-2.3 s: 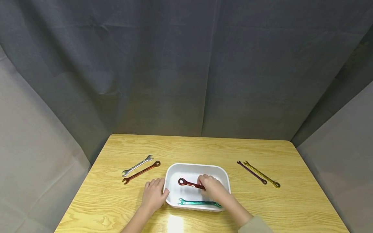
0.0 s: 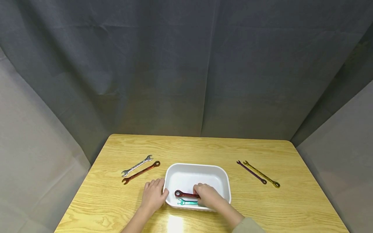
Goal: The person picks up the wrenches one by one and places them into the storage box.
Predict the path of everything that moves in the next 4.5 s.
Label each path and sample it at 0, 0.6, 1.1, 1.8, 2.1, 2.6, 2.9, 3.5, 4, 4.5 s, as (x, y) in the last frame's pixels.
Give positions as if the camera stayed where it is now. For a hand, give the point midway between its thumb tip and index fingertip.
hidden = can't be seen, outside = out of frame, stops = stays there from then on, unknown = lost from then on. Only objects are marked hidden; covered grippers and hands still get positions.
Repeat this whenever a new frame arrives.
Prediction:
right hand: (203, 196) (203, 197) (202, 197) (200, 196) (200, 197) (199, 196) (198, 188) (207, 171) (218, 163) (226, 161)

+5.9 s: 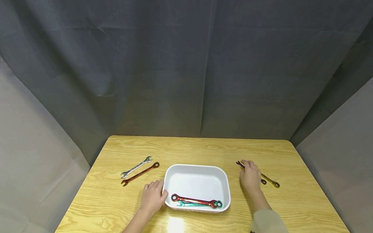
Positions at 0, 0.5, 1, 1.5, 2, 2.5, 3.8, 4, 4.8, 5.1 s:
right hand: (246, 164) (251, 166) (253, 168) (252, 169) (252, 169) (252, 169) (254, 170) stops

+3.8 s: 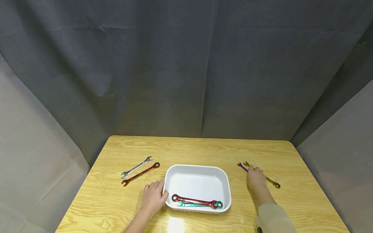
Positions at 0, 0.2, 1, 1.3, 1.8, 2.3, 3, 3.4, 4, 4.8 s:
purple combination wrench: (252, 174) (252, 174) (252, 176) (251, 176) (248, 174) (244, 172) (238, 169) (234, 168) (229, 168) (219, 169)
right hand: (254, 171) (255, 172) (255, 172) (254, 172) (251, 171) (247, 170) (240, 167) (237, 167) (232, 167) (223, 168)

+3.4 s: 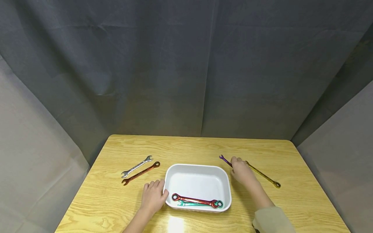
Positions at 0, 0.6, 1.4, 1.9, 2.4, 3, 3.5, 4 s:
purple combination wrench: (234, 168) (229, 167) (220, 168) (214, 169) (210, 171) (206, 176) (203, 181) (202, 186)
right hand: (238, 166) (232, 166) (223, 167) (218, 168) (214, 170) (210, 174) (207, 178) (206, 181)

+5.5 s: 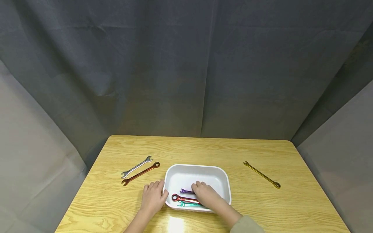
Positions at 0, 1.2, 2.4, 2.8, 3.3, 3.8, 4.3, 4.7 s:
right hand: (200, 188) (200, 193) (198, 190) (200, 185) (207, 176) (216, 170) (226, 166) (233, 165)

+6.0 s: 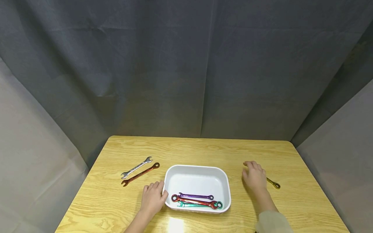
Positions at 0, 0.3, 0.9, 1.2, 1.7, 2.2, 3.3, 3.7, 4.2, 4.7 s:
right hand: (248, 165) (252, 166) (258, 169) (260, 170) (260, 171) (261, 171) (262, 173) (262, 174) (261, 176) (259, 175)

